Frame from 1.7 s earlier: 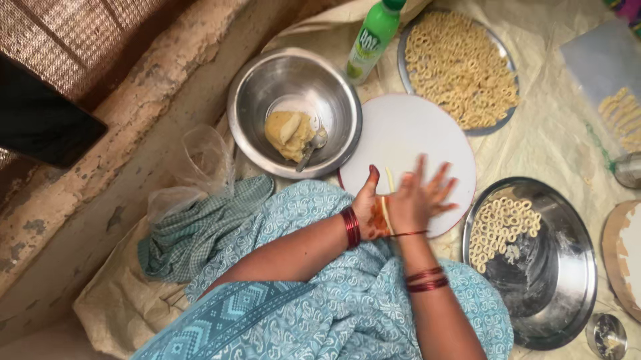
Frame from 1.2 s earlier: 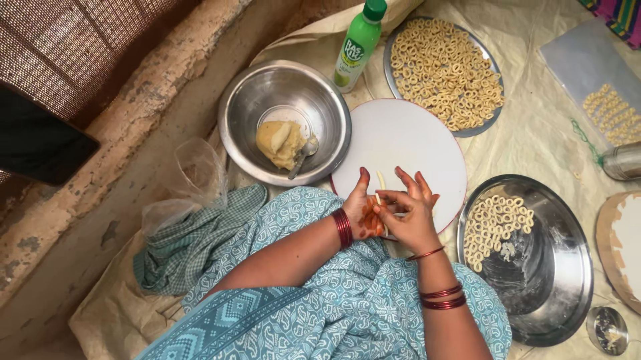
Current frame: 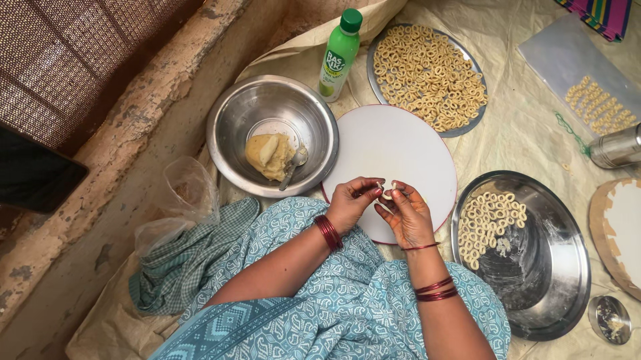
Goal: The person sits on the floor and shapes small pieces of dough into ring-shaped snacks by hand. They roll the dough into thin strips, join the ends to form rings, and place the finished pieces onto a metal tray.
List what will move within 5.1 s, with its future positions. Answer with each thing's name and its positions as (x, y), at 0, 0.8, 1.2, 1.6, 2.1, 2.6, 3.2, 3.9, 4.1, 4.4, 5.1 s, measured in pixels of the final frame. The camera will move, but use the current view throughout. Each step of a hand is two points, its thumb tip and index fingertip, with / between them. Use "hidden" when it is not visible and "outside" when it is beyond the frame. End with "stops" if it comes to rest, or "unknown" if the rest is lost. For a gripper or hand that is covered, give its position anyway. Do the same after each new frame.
dough strip shaped into a ring: (388, 193) (388, 196) (390, 198) (388, 198) (388, 204) (384, 206) (382, 194) (387, 197) stops
left hand: (379, 193)/(382, 184) (383, 198)/(386, 188) (384, 201)/(385, 185) (382, 199)/(381, 180) (382, 200)/(379, 181) (381, 197)/(378, 181) (376, 190)/(375, 178) (380, 199)/(383, 201) stops
right hand: (398, 193)/(395, 187) (394, 197)/(396, 181) (399, 194)/(390, 186) (393, 199)/(389, 193) (393, 202)/(387, 196) (404, 199)/(397, 197) (395, 200)/(390, 196) stops

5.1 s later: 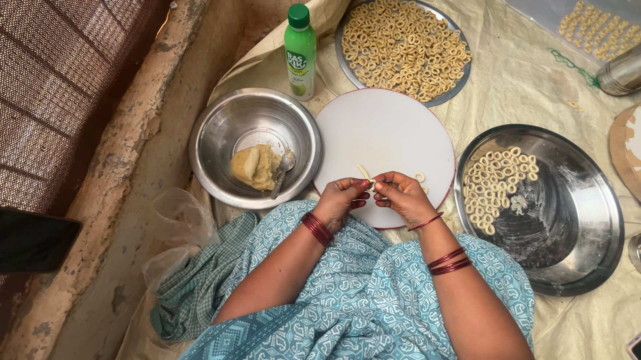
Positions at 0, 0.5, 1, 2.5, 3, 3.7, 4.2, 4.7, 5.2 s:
dough strip shaped into a ring: (373, 186) (385, 179) (503, 223) hidden hidden hidden hidden hidden hidden
small dough ring: hidden hidden (402, 190) (402, 190) (402, 190) (402, 187) (509, 202) (485, 204) (477, 198)
left hand: (364, 182)/(369, 187) (350, 174)/(364, 177) (348, 175)/(360, 180) (338, 176)/(350, 181) (340, 178)/(353, 182) (338, 176)/(350, 180) (352, 165)/(360, 168) (379, 136)/(382, 137) (382, 135)/(387, 135)
right hand: (380, 186)/(376, 183) (396, 179)/(393, 175) (509, 221)/(508, 225) (396, 181)/(389, 169) (407, 182)/(405, 177) (404, 190)/(406, 184) (509, 207)/(515, 206) (497, 216)/(497, 218) (492, 224)/(492, 223)

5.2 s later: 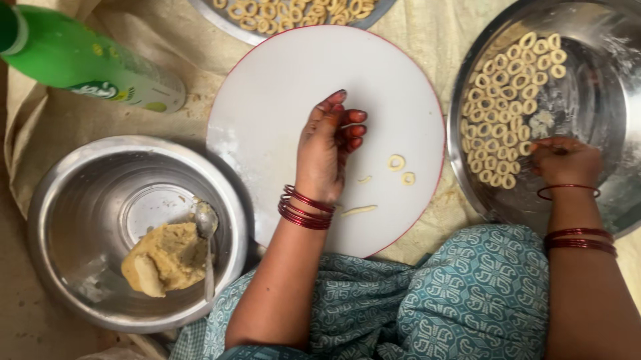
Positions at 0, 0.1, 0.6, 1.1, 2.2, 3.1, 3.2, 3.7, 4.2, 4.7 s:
small dough ring: (526, 148) (525, 165) (525, 165) (525, 165) (525, 165) (525, 165) (525, 165) hidden hidden hidden
small dough ring: (397, 162) (397, 162) (405, 168) (538, 152) hidden hidden hidden hidden hidden hidden
tiny dough ring: (409, 178) (409, 178) (409, 178) (409, 178) (413, 185) (546, 143) (546, 143) hidden hidden hidden
thin dough strip shaped into a ring: (360, 209) (360, 209) (360, 209) (360, 209) (360, 209) (360, 209) (360, 209) (360, 209) (361, 211) (399, 156)
left hand: (337, 107)/(345, 97) (337, 107)/(347, 97) (342, 107)/(356, 95) (339, 108)/(354, 94) (336, 105)/(354, 93) (348, 112)/(365, 101) (349, 112)/(366, 101) (307, 100)/(326, 82) (264, 95)/(287, 78) (381, 135)/(401, 127)
right hand: (538, 148)/(538, 145) (549, 139)/(541, 138) (407, 171)/(406, 158) (544, 154)/(551, 150) (424, 190)/(419, 177) (546, 153)/(556, 146) (543, 153)/(552, 146) (520, 135)/(525, 129) (367, 217)/(368, 207) (417, 157)/(405, 153)

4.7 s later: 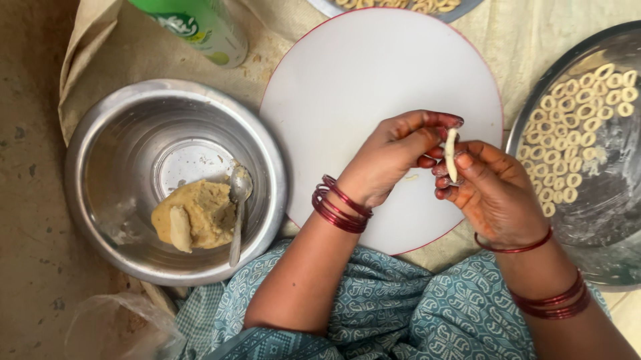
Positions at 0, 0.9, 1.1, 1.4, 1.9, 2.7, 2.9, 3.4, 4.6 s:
thin dough strip shaped into a ring: (451, 155) (456, 199) (458, 197) (461, 193) (464, 188) (508, 133) (506, 129) (490, 145) (479, 137)
left hand: (435, 132)/(457, 126) (403, 137)/(482, 117) (376, 166)/(415, 94) (395, 160)/(434, 101) (414, 128)/(496, 144) (467, 154)/(478, 129) (462, 141)/(469, 123) (474, 156)/(485, 117) (465, 148)/(470, 134)
right hand: (468, 158)/(454, 153) (451, 166)/(457, 135) (414, 169)/(418, 132) (405, 191)/(400, 140) (474, 143)/(494, 85) (545, 124)/(539, 130) (547, 128)/(539, 133) (512, 135)/(496, 134) (486, 138)/(510, 121)

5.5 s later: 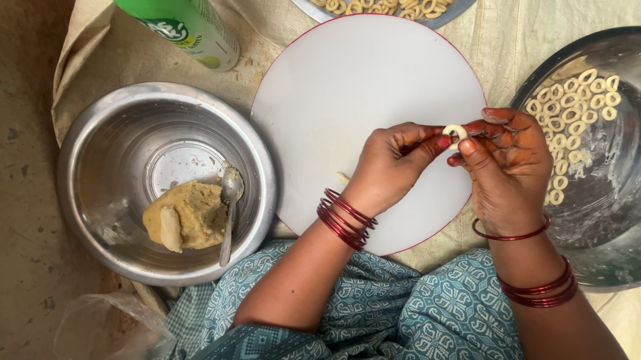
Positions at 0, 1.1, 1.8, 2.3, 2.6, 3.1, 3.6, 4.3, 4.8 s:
thin dough strip shaped into a ring: (454, 137) (595, 139) hidden hidden hidden hidden hidden hidden hidden
tapered dough strip: (344, 179) (344, 179) (344, 179) (333, 187) (389, 144) (394, 164) hidden hidden hidden
left hand: (442, 139)/(450, 137) (432, 135)/(443, 126) (307, 75)/(319, 55) (273, 84)/(285, 61) (270, 82)/(285, 64) (280, 79)/(292, 54) (288, 79)/(299, 56) (294, 85)/(305, 64) (303, 86)/(318, 64)
right hand: (470, 138)/(489, 112) (603, 149)/(615, 135) (406, 181)/(407, 175) (360, 187)/(356, 179) (421, 154)/(416, 146) (410, 153)/(420, 120) (348, 189)/(358, 144) (407, 116)/(428, 90) (403, 110)/(428, 66)

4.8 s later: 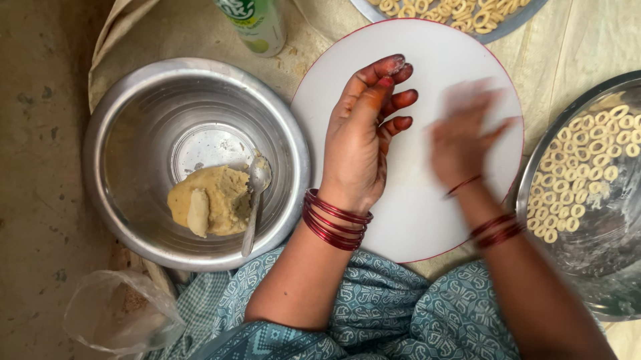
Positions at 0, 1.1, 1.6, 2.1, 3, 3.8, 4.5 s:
left hand: (381, 86)/(396, 68) (371, 82)/(389, 65) (380, 83)/(397, 65) (390, 85)/(409, 66) (382, 83)/(401, 65) stops
right hand: (437, 125)/(466, 88) (387, 161)/(389, 130) (356, 174)/(370, 129) (381, 139)/(397, 104) (371, 157)/(384, 115) (519, 96)/(482, 101) (408, 174)/(410, 161)

